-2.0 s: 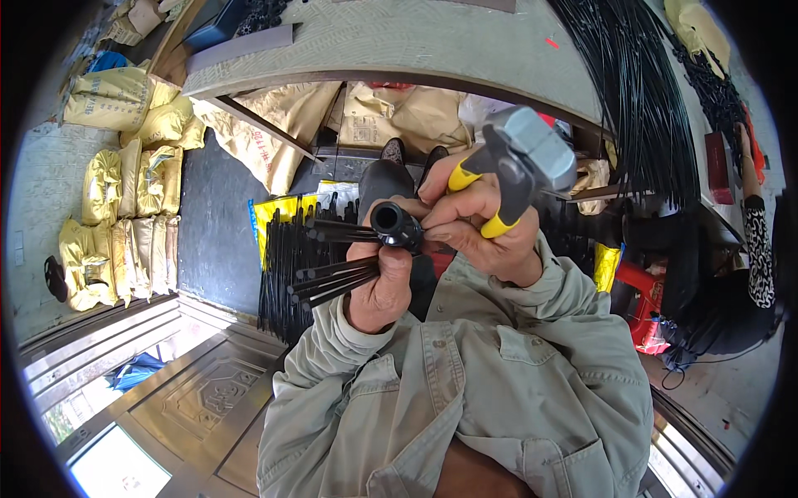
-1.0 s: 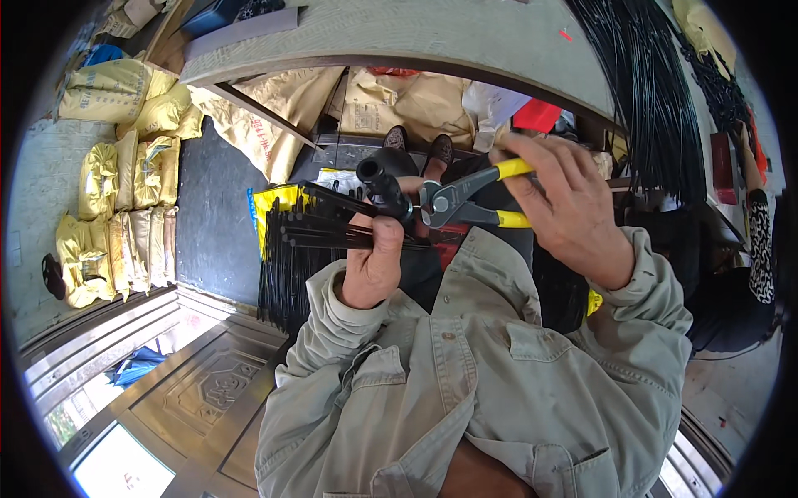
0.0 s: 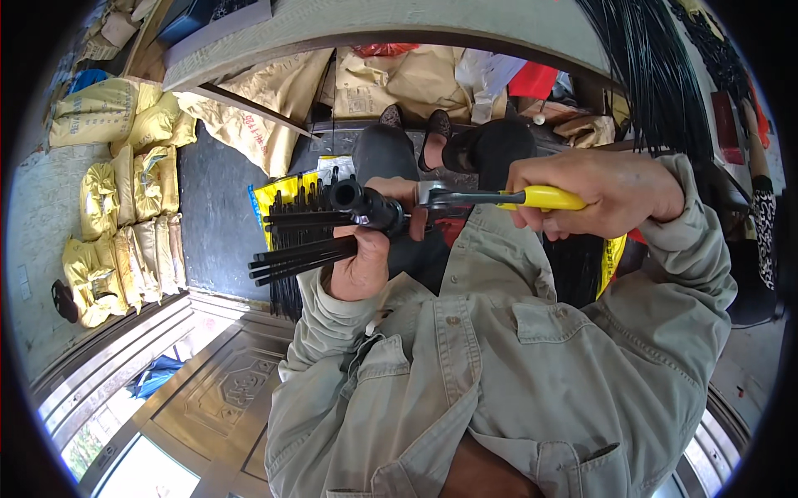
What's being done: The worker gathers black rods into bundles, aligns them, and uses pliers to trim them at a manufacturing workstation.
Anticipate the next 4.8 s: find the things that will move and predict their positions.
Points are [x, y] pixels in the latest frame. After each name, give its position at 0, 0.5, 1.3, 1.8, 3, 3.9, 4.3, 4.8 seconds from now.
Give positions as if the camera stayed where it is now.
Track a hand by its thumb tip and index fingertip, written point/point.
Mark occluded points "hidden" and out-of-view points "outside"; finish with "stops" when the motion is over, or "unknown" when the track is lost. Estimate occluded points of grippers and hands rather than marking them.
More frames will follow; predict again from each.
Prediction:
yellow-handled pliers: [499, 198] [487, 193] outside stops
black rod assembly with hub and wire: [330, 234] [340, 223] [281, 192] [261, 183] [475, 126] [384, 156] [351, 109] [349, 100]
left hand: [354, 244]/[418, 195] [384, 236]/[426, 185] [314, 172]/[314, 151] [278, 172]/[285, 151] [411, 159]/[410, 135] [381, 166]/[385, 138] [372, 122]/[365, 96] [364, 107]/[349, 77]
right hand: [554, 230]/[528, 212] [542, 222]/[525, 209] outside outside [466, 136]/[457, 117] [408, 157]/[416, 141] outside [322, 2]/outside

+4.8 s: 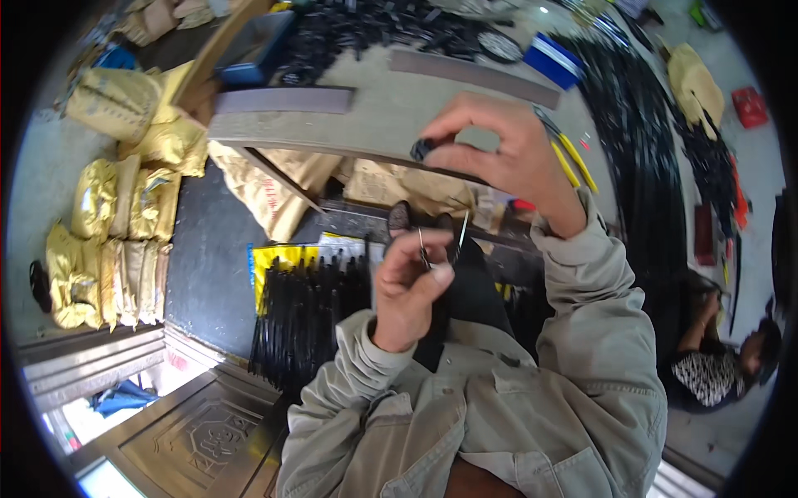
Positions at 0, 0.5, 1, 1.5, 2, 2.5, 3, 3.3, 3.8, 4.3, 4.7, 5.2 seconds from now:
black rod assembly with hub and wire: [439, 264] [547, 290] [544, 289] [540, 294] [536, 300] [538, 301] [534, 304] [520, 316] [497, 341] [479, 340] [470, 317] [450, 342]
round black plastic cap: [423, 149] [568, 264] [567, 273] [556, 267] [552, 267] [556, 270] [538, 272] [519, 285] [488, 332] [472, 333] [460, 305] [439, 346]
left hand: [451, 274]/[442, 241] [562, 301]/[559, 271] [556, 297]/[549, 266] [543, 295]/[537, 257] [538, 293]/[533, 259] [543, 296]/[538, 257] [535, 298]/[524, 262] [520, 313]/[512, 272] [491, 350]/[491, 316] [467, 352]/[467, 325] [449, 320]/[445, 288] [452, 356]/[443, 316]
right hand: [435, 155]/[433, 135] [576, 272]/[586, 259] [565, 285]/[579, 271] [564, 280]/[575, 277] [554, 275]/[571, 276] [553, 280]/[570, 271] [553, 285]/[566, 260] [513, 318]/[523, 296] [488, 346]/[502, 322] [476, 347]/[495, 325] [470, 324]/[488, 305] [459, 336]/[467, 322]

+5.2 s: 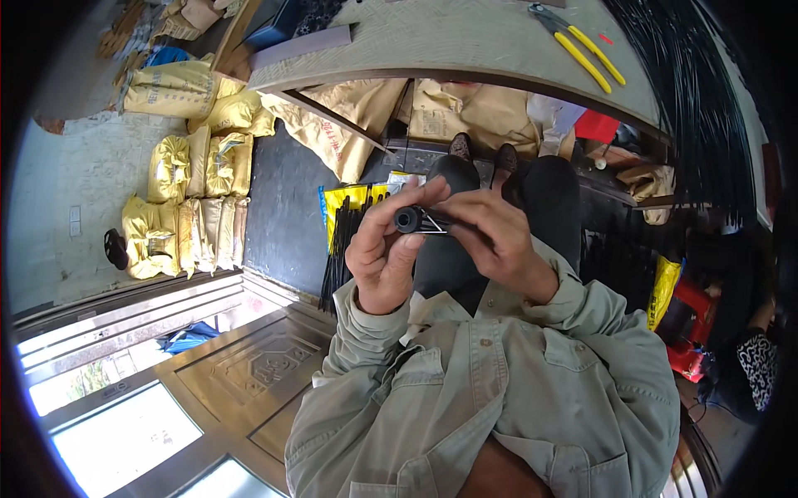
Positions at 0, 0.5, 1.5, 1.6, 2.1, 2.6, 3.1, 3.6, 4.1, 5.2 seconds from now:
yellow-handled pliers: [575, 45] [575, 45] [535, 114] [493, 168] [518, 194] [540, 270] [554, 226] [539, 254] [540, 239] outside
black rod assembly with hub and wire: [430, 224] [450, 233] [419, 213] [416, 214] [424, 218] [461, 270] [472, 253] [471, 255] [470, 245] [417, 182]
round black plastic cap: [407, 219] [429, 229] [414, 202] [409, 204] [418, 209] [451, 266] [461, 252] [464, 253] [463, 243] [414, 179]
left hand: [421, 232]/[411, 188] [465, 248]/[456, 218] [402, 226]/[445, 211] [399, 221]/[444, 208] [411, 220]/[450, 195] [476, 322]/[494, 244] [503, 288]/[499, 217] [490, 300]/[507, 228] [497, 291]/[497, 217] [403, 179]/[444, 160]
right hand: [456, 228]/[452, 205] [460, 233]/[453, 218] [537, 170]/[526, 164] [537, 163]/[529, 142] [558, 164]/[542, 157] [571, 261]/[561, 229] [593, 218]/[582, 194] [577, 275]/[560, 225] [574, 253]/[560, 225] outside

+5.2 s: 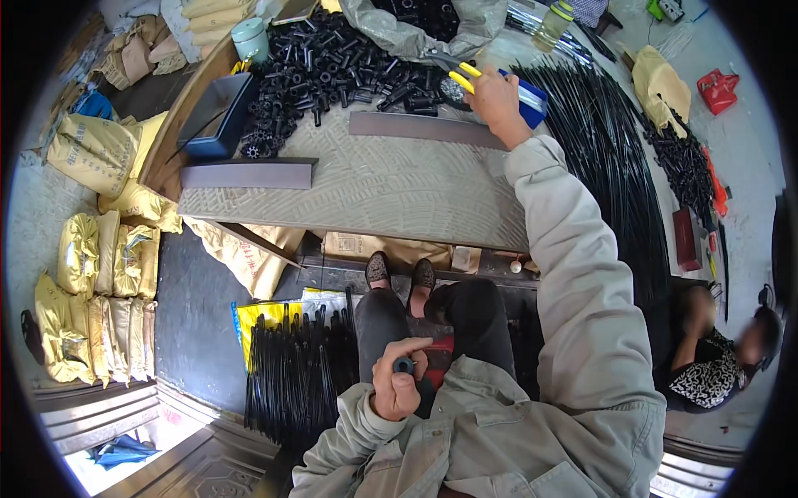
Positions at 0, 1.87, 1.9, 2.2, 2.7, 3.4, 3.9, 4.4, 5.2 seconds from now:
yellow-handled pliers: [459, 71] [562, 372] [560, 372] [549, 384] [511, 365] [489, 388] [476, 381] [509, 404] [517, 192]
black rod assembly with hub and wire: [407, 370] [472, 416] [471, 417] [461, 427] [421, 415] [421, 413] [418, 408] [431, 419] [250, 446]
round black plastic cap: [403, 366] [471, 412] [469, 414] [458, 423] [416, 410] [416, 409] [414, 403] [427, 416] [196, 485]
left hand: [402, 376]/[421, 339] [467, 430]/[478, 385] [465, 432]/[477, 385] [453, 446]/[467, 393] [408, 431]/[431, 385] [406, 431]/[433, 380] [411, 424]/[430, 366] [424, 440]/[448, 387] [193, 476]/[181, 444]
right hand: [468, 96]/[472, 87] [493, 423]/[503, 411] [489, 422]/[500, 412] [477, 427]/[487, 418] [465, 399]/[466, 390] [524, 372]/[515, 358] [512, 376]/[498, 367] [535, 407]/[523, 403] [530, 185]/[543, 168]

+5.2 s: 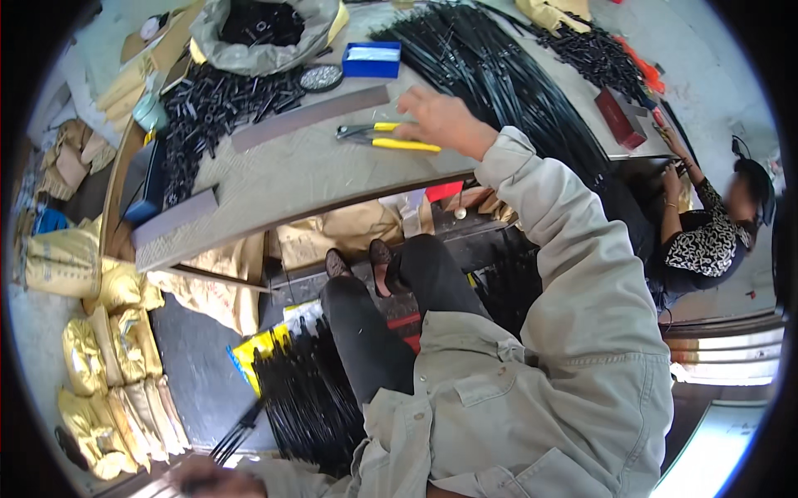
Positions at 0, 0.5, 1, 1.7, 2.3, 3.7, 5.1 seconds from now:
bundle of long black rods: hidden hidden hidden hidden [501, 46] outside [351, 78]
left hand: [185, 477]/[174, 453] [342, 300]/[319, 276] [497, 154]/[501, 109] unknown
right hand: [401, 125]/[407, 105] [483, 82]/[500, 84] [499, 66]/[505, 74] [505, 64]/[512, 73] [510, 42]/[514, 52] outside/[416, 0] [375, 112]/[369, 122]

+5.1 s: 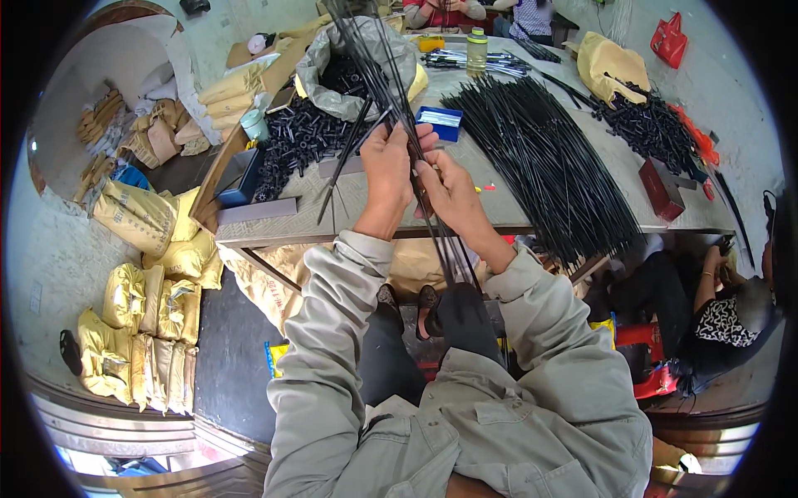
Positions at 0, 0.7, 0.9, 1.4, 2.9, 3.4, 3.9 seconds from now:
bundle of long black rods: [409, 139] [372, 145] [406, 153] [413, 153] [419, 156] [385, 155] [366, 158]
left hand: [400, 123]/[414, 125] [376, 120]/[392, 123] [397, 119]/[414, 122] [419, 126]/[430, 130] [431, 136]/[441, 133] [394, 145]/[395, 136] [392, 145]/[391, 131]
right hand: [422, 166]/[418, 173] [504, 82]/[491, 88] [443, 130]/[438, 135] [428, 179]/[430, 173] [449, 171]/[440, 173] [498, 28]/[501, 35] [472, 146]/[473, 142]

